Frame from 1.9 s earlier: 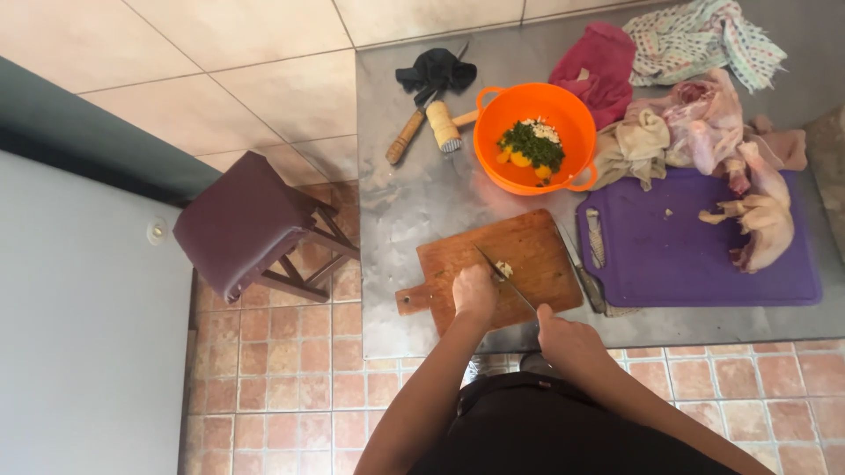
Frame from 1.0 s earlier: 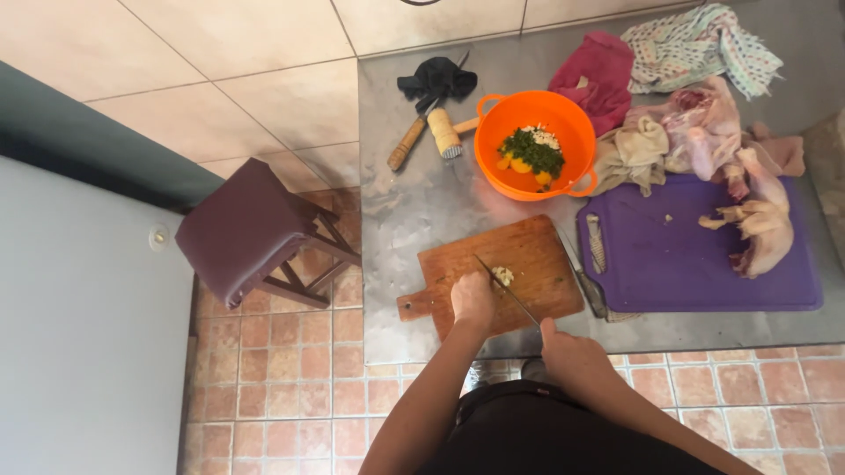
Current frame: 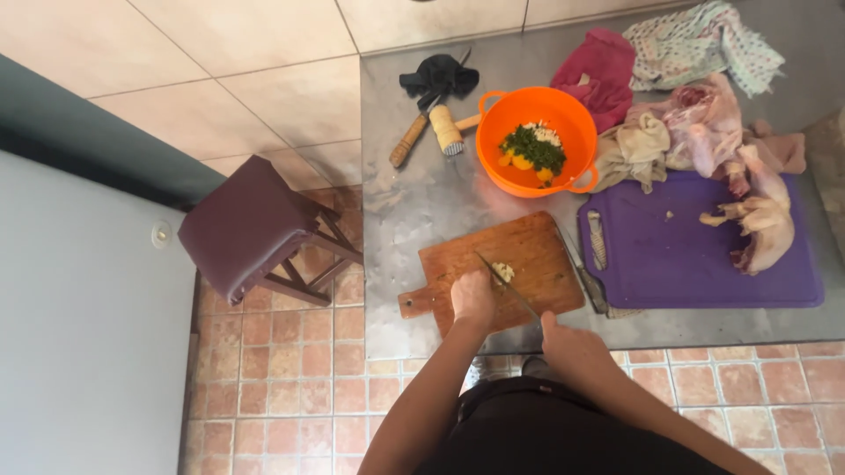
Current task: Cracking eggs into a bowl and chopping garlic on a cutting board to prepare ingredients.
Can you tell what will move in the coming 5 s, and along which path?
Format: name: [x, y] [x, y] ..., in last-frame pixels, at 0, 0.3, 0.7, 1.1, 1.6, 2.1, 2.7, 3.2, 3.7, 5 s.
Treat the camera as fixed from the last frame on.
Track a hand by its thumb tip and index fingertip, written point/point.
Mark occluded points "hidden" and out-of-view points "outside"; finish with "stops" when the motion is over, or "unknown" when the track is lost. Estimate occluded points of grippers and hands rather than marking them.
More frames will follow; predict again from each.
large kitchen knife with wooden handle: [526, 303] [523, 308] [523, 308] [523, 306] [523, 308] [548, 278] [544, 247] [542, 271] [542, 289] [540, 257]
left hand: [480, 287]/[488, 289] [481, 284]/[487, 286] [481, 286]/[487, 287] [482, 288]/[488, 288] [482, 284]/[488, 287] [484, 284]/[481, 280] [479, 264]/[480, 276] [479, 267]/[478, 278] [481, 270]/[478, 280] [480, 278]/[478, 288]
right hand: [558, 339]/[552, 340] [558, 338]/[551, 338] [551, 338]/[549, 338] [554, 342]/[552, 341] [549, 339]/[549, 334] [579, 283]/[569, 284] [566, 246]/[549, 248] [567, 276]/[563, 281] [563, 300]/[561, 306] [561, 252]/[552, 256]

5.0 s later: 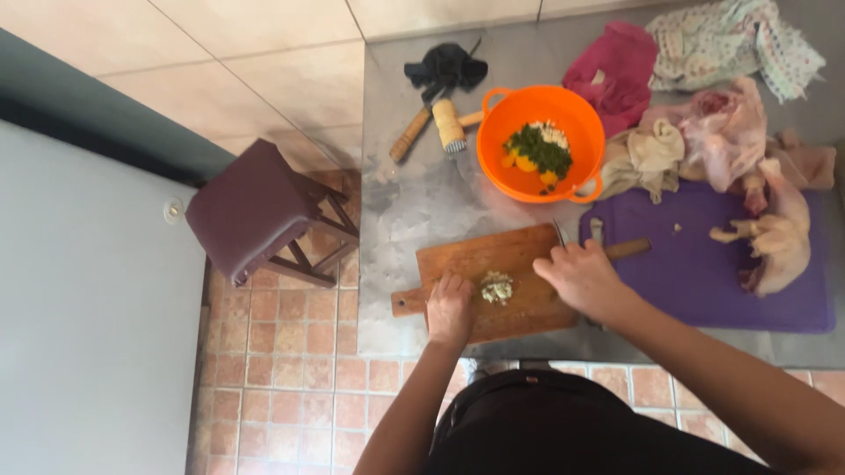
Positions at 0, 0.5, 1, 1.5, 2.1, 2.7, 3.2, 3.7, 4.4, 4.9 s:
large kitchen knife with wooden handle: [533, 270] [532, 299] [534, 316] [535, 303] [534, 321] [541, 292] [540, 284] [539, 287] [540, 285] [546, 296]
left hand: [471, 288]/[468, 298] [469, 289]/[466, 298] [472, 291]/[468, 301] [476, 291]/[468, 300] [476, 292]/[470, 300] [479, 285]/[474, 295] [478, 279]/[471, 282] [518, 202]/[518, 195] [523, 206]/[521, 207] [503, 312]/[496, 314]
right hand: [554, 266]/[545, 270] [549, 298]/[555, 303] [552, 320]/[553, 327] [556, 310]/[554, 313] [548, 332]/[549, 338] [559, 294]/[556, 297] [563, 284]/[551, 283] [565, 285]/[549, 286] [567, 295]/[558, 289] [561, 316]/[569, 318]

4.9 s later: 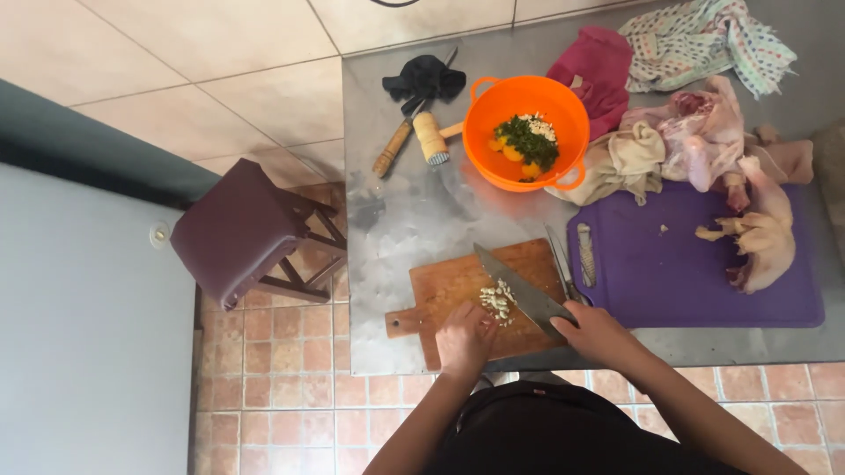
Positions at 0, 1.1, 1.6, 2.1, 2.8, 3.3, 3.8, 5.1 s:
large kitchen knife with wooden handle: [537, 303] [547, 357] [549, 338] [586, 357] [528, 361] [570, 359] [560, 354] [564, 160]
wooden cutting board: [488, 302] [488, 302] [488, 302] [488, 302] [488, 302] [494, 298] [489, 306] [457, 190]
chopped garlic: [496, 301] [492, 314] [488, 302] [492, 309] [492, 309] [492, 309] [490, 307] [540, 122]
left hand: [496, 322]/[489, 325] [460, 332]/[476, 285] [519, 356]/[561, 326] [463, 345]/[484, 293] [399, 320]/[475, 304] [399, 332]/[406, 315] [402, 367]/[400, 357] [410, 267]/[395, 255]
right hand: [554, 324]/[562, 325] [575, 387]/[576, 379] [571, 374]/[572, 342] [606, 396]/[609, 368] [566, 391]/[573, 400] [592, 391]/[584, 369] [601, 382]/[589, 363] [600, 164]/[595, 174]

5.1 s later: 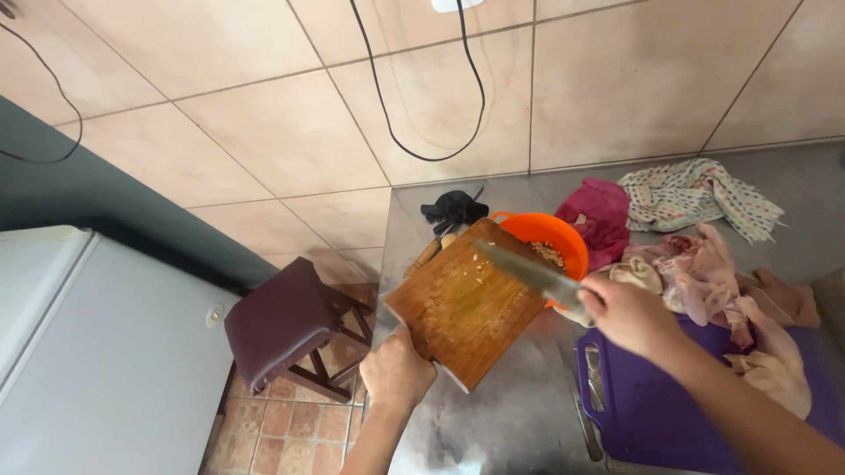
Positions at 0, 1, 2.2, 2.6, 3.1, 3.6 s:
large kitchen knife with wooden handle: [557, 286] [550, 323] [573, 299] [585, 308] [645, 446] [498, 433]
wooden cutting board: [469, 303] [483, 319] [494, 432] stops
chopped garlic: [544, 253] [538, 256] [538, 256] [537, 257] [530, 263] [485, 303]
orange bowl with eggs and herbs: [539, 255] [539, 255] [539, 255] [539, 265] [523, 271] [461, 315]
left hand: [418, 366]/[407, 354] [416, 386]/[408, 373] [432, 440]/[421, 420] [507, 288]/[500, 278] [488, 300]/[484, 278] [425, 367]/[429, 335]
right hand: [588, 293]/[585, 301] [578, 323]/[587, 332] [583, 305]/[581, 323] [594, 315]/[602, 318] outside/[665, 474] [530, 443]/[515, 417]

